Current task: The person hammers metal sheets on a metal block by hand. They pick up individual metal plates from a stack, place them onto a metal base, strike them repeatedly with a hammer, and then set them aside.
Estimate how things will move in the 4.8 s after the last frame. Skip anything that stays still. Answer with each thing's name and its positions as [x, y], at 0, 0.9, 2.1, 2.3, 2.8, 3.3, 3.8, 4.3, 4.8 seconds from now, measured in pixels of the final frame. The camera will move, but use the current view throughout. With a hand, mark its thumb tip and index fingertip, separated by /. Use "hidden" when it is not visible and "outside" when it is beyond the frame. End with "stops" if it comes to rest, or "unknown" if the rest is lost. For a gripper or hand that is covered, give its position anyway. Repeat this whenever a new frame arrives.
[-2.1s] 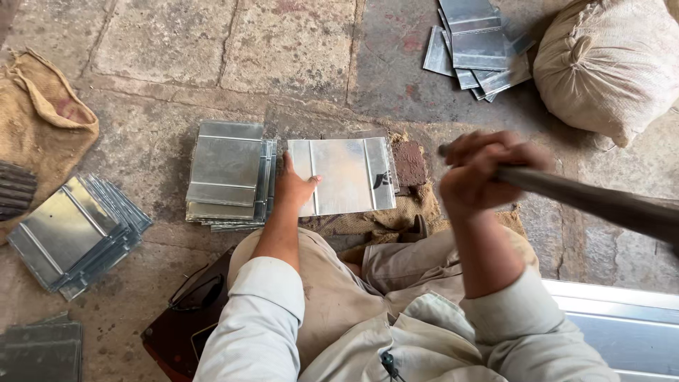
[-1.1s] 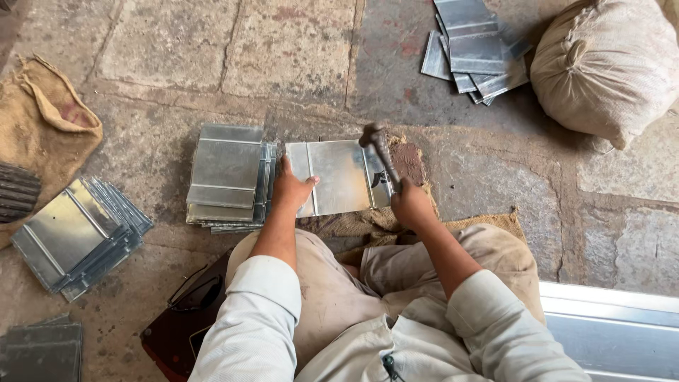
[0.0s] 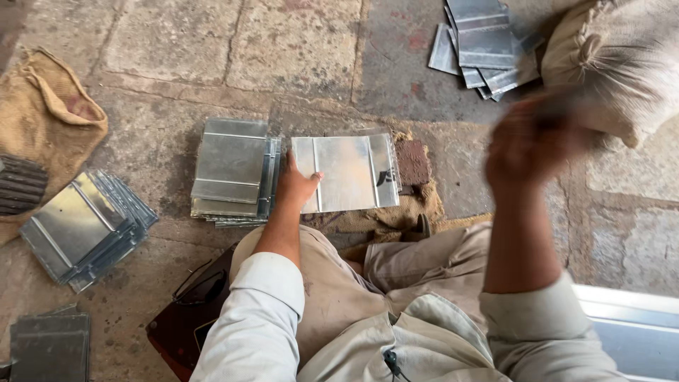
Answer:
ribbed shiny metal sheet: [345, 173] [344, 170] [339, 165] [340, 168] [340, 170] [341, 169] [334, 161] stops
hammer: [568, 108] [628, 180] [416, 141] [644, 134] [397, 167] [616, 192] [501, 94] [384, 179] [574, 222]
left hand: [321, 173]/[285, 147] [319, 172]/[284, 148] [312, 163]/[281, 146] [309, 163]/[283, 150] [308, 162]/[284, 150] [309, 163]/[288, 149] [300, 160]/[282, 154] stops
right hand: [532, 107]/[521, 117] [527, 149]/[534, 145] [425, 191]/[426, 193] [550, 140]/[553, 139] [411, 210]/[412, 204] [514, 168]/[497, 166] [498, 145]/[473, 164] [397, 185]/[397, 212] [510, 190]/[471, 171]

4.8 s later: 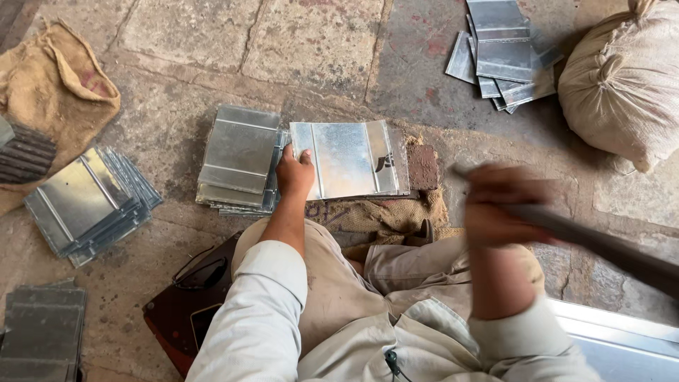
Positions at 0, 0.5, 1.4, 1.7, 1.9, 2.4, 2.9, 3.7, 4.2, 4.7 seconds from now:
ribbed shiny metal sheet: [345, 159] [342, 158] [338, 157] [336, 154] stops
hammer: [589, 240] [540, 111] [637, 178] [393, 183] [431, 145] [409, 180] [625, 211] [614, 245] [458, 122] [391, 192]
left hand: [308, 153]/[297, 147] [303, 150]/[293, 146] [296, 148]/[289, 147] [294, 146]/[287, 146] [293, 145]/[288, 147] [299, 147]/[288, 149] [297, 146]/[287, 151] [294, 147]/[287, 153] stops
right hand: [526, 202]/[487, 180] [541, 149]/[502, 178] [603, 200]/[552, 174] [404, 198]/[402, 218] [441, 174]/[432, 195] [420, 205]/[415, 214] [588, 226]/[538, 199] [554, 220]/[507, 212] [465, 174]/[450, 193] [408, 211]/[407, 228]

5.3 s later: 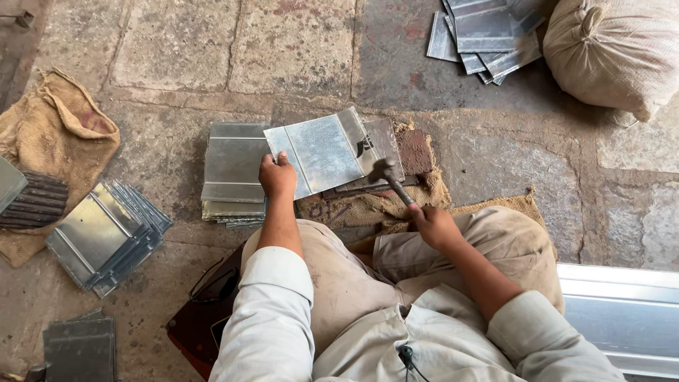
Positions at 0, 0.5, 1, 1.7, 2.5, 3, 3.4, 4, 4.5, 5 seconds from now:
ribbed shiny metal sheet: [323, 153] [323, 158] [325, 163] [323, 161] [323, 163] [323, 160] [321, 157] [318, 155] [336, 145] [342, 169]
hammer: [399, 189] [416, 187] [417, 129] [400, 142] [400, 153] [391, 168] [395, 167] [408, 179] [421, 187] [419, 188]
left hand: [284, 152]/[278, 159] [289, 158]/[278, 151] [292, 160]/[280, 151] [290, 162]/[278, 153] [287, 161]/[279, 154] [286, 158]/[278, 152] [283, 155]/[276, 150] [278, 154]/[271, 150] [291, 165]/[290, 157] [318, 179]/[281, 158]
right hand: [412, 206]/[418, 223] [422, 196]/[421, 216] [412, 154]/[417, 162] [401, 168]/[410, 174] [401, 176]/[410, 182] [400, 181]/[410, 185] [402, 188]/[413, 192] [413, 197]/[419, 202] [419, 192]/[414, 201] [414, 190]/[411, 194]

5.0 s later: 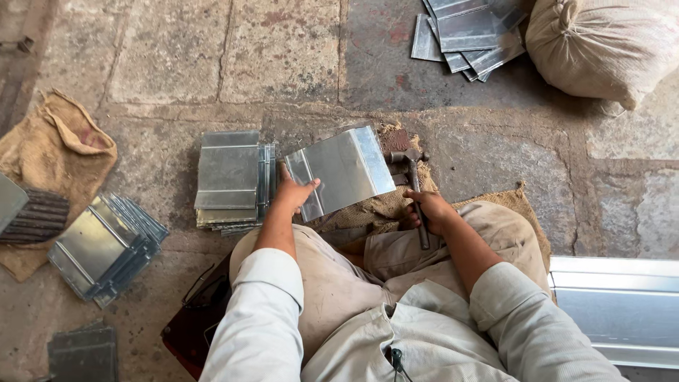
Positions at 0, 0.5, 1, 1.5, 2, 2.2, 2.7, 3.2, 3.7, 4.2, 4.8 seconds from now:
hammer: [416, 189] [572, 120] [393, 142] [554, 176] [553, 90] [561, 187] [525, 90] [387, 145] [513, 174] [583, 101] [432, 83]
left hand: [315, 182]/[278, 164] [329, 192]/[284, 167] [331, 191]/[284, 166] [331, 190]/[284, 165] [328, 188]/[284, 163] [330, 187]/[284, 161] [325, 184]/[282, 161] stops
right hand: [411, 191]/[408, 195] [506, 157]/[496, 153] [402, 171]/[405, 167] [445, 143]/[442, 139] [496, 111]/[495, 118] [491, 154]/[478, 154] [492, 105]/[485, 113] [405, 175]/[406, 172] [439, 160]/[442, 158] [499, 121]/[500, 124] [442, 142]/[441, 141]

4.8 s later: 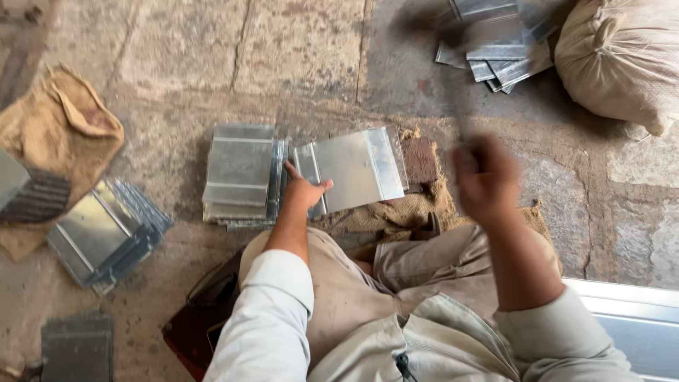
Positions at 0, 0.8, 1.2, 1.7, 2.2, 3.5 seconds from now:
hammer: [459, 90] [560, 90] [396, 179] [621, 165] [437, 121] [401, 166]
right hand: [465, 153]/[464, 152] [513, 163]/[508, 158] [413, 202]/[420, 203] [603, 191]/[583, 154] [450, 151]/[440, 165] [409, 180]/[415, 194]

